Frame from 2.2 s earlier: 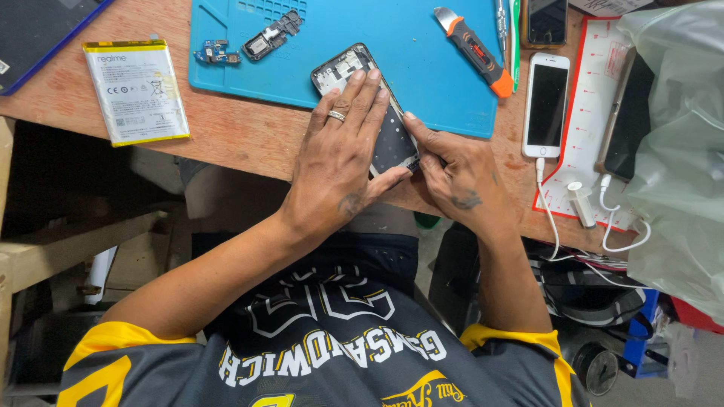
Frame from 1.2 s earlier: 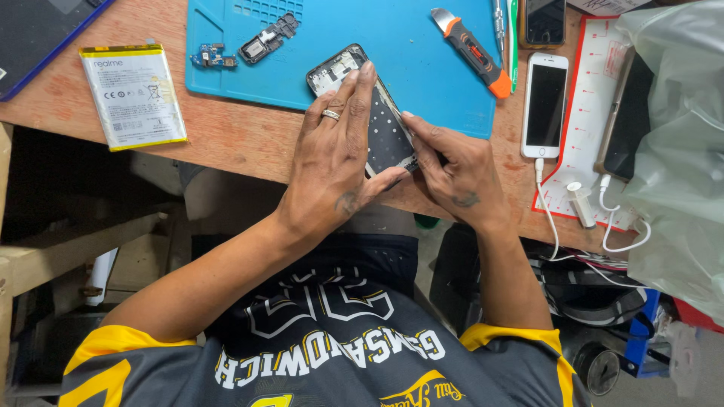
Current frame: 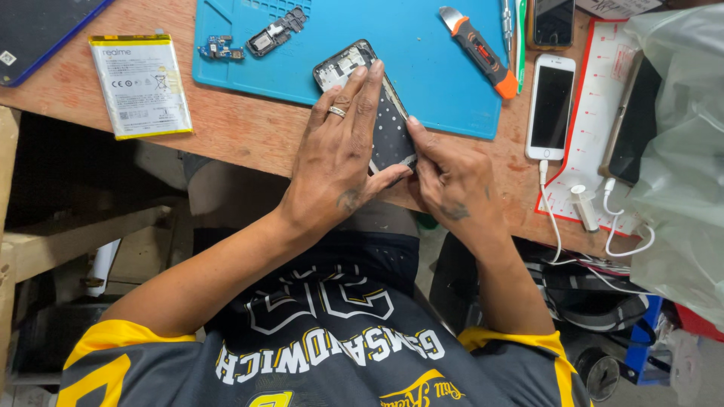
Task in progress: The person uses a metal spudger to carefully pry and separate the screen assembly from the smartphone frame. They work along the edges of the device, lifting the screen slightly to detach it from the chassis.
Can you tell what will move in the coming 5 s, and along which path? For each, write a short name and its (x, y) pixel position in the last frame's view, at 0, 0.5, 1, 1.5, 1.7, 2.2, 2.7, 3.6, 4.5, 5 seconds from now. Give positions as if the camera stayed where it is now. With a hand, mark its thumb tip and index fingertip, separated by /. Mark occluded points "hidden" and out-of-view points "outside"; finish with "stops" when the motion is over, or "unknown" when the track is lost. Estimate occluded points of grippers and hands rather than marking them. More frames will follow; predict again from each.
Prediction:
thin metal tweezers (pry tool): hidden hidden hidden hidden hidden hidden hidden (423, 123) (440, 128) (431, 143)
left hand: (409, 177)/(372, 67) (407, 177)/(372, 69) (407, 176)/(370, 68) (408, 176)/(372, 66) (408, 178)/(373, 68) (407, 177)/(373, 68) (409, 175)/(373, 66) (408, 176)/(371, 68) (411, 113)/(399, 117) (403, 104)/(396, 108)
right hand: (422, 156)/(409, 119) (414, 144)/(408, 109) (428, 164)/(422, 132) (420, 157)/(412, 122) (417, 153)/(408, 114) (425, 158)/(417, 125) (429, 152)/(414, 119) (424, 136)/(419, 108) (436, 144)/(446, 111) (431, 154)/(435, 122)

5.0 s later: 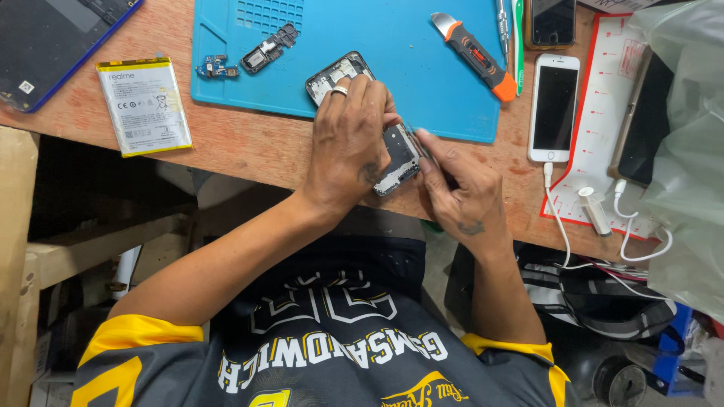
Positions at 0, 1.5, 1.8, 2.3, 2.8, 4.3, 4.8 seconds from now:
thin metal tweezers (pry tool): (421, 148) (421, 150) (416, 140) (415, 133) (438, 132) (446, 178) (456, 139)
left hand: (391, 111)/(383, 115) (396, 113)/(397, 114) (390, 107)/(397, 105) (390, 121)/(400, 103) (408, 119)/(404, 123) (415, 158)/(406, 155) (381, 162)/(369, 129)
right hand: (421, 159)/(423, 128) (427, 171)/(422, 141) (422, 159)/(417, 126) (423, 148)/(420, 121) (437, 146)/(437, 116) (436, 184)/(437, 160) (448, 147)/(460, 137)

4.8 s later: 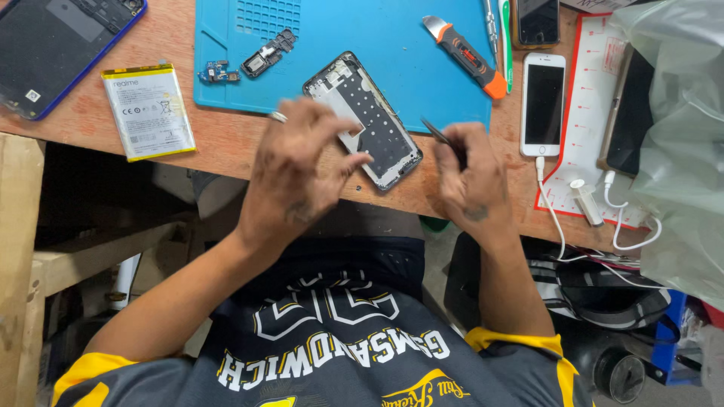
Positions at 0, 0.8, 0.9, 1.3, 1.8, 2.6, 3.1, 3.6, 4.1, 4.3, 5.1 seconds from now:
black and silver smartphone frame: (362, 120) (345, 49) (343, 23) (326, 8) (307, 4) (338, 55) (370, 94) (374, 100) (374, 95) (372, 93) (373, 101)
thin metal tweezers (pry tool): (441, 137) hidden hidden hidden hidden hidden (432, 144) (419, 129) (417, 107) (412, 106) (420, 96)
left hand: (367, 162)/(354, 130) (328, 52)/(318, 64) (306, 40)/(303, 34) (287, 20)/(279, 15) (268, 10)/(260, 29) (326, 44)/(323, 44) (368, 95)/(321, 29) (415, 153)/(379, 46) (411, 153)/(377, 43) (410, 152)/(375, 37) (413, 161)/(375, 51)
right hand: (434, 146)/(445, 135) (450, 100)/(468, 134) (458, 120)/(463, 126) (415, 214)/(367, 189) (435, 110)/(429, 65) (411, 266)/(357, 239) (438, 165)/(438, 129) (424, 155)/(419, 121) (433, 136)/(421, 104) (426, 137)/(416, 106) (428, 118)/(421, 88)

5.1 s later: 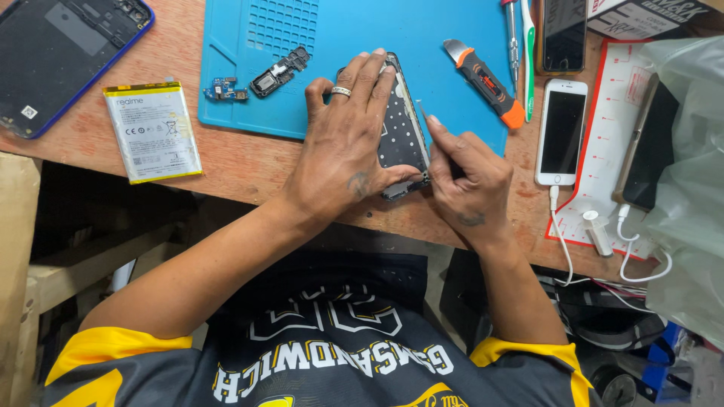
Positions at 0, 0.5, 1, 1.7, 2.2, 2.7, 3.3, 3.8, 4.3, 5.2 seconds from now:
thin metal tweezers (pry tool): (430, 122) (436, 173) (434, 155) (419, 126) (419, 125) (424, 125) (425, 125) (464, 105) (422, 127) (433, 123)
left hand: (419, 184)/(386, 74) (425, 166)/(414, 155) (421, 327)/(392, 277) (411, 180)/(386, 85) (413, 180)/(382, 75) (413, 178)/(380, 77) (414, 179)/(379, 77) (414, 179)/(385, 93) stops
right hand: (436, 143)/(432, 115) (444, 186)/(435, 162) (441, 170)/(435, 141) (433, 152)/(421, 124) (432, 145)/(424, 121) (432, 146)/(426, 121) (432, 143)/(429, 120) (461, 128)/(463, 101) (430, 148)/(424, 125) (440, 143)/(434, 119)

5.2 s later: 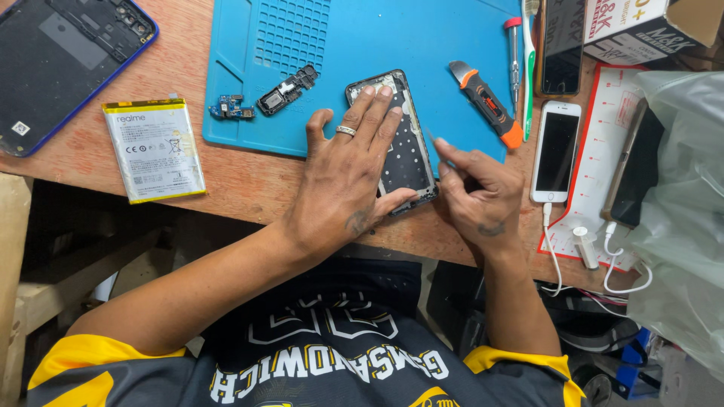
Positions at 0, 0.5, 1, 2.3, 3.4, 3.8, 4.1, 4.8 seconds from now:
left hand: (415, 197)/(391, 110) (415, 197)/(392, 111) (418, 192)/(393, 110) (418, 117)/(419, 113) (412, 112)/(414, 112) (412, 110)/(413, 109) (416, 112)/(413, 111) (428, 123)/(417, 121)

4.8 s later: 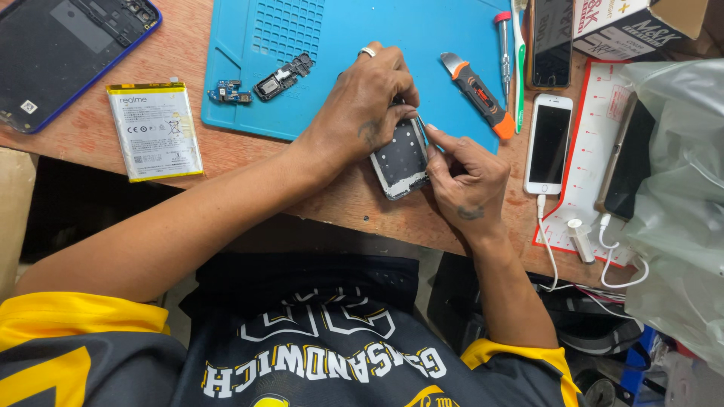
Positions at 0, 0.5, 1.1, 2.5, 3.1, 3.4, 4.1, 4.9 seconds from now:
thin metal tweezers (pry tool): (427, 131) (439, 136) (419, 127) (438, 121) (421, 125) (421, 116) (423, 112) (447, 116)
left hand: (418, 112)/(407, 110) (404, 99)/(401, 101) (386, 105)/(401, 94) (418, 105)/(412, 106) (410, 97)/(406, 96) (406, 96)/(405, 93) (414, 85)/(406, 92) (412, 96)/(403, 99)
right hand: (430, 146)/(429, 126) (443, 153)/(442, 132) (426, 151)/(420, 128) (442, 139)/(442, 118) (428, 142)/(424, 123) (433, 140)/(425, 121) (430, 133)/(425, 110) (456, 135)/(451, 110)

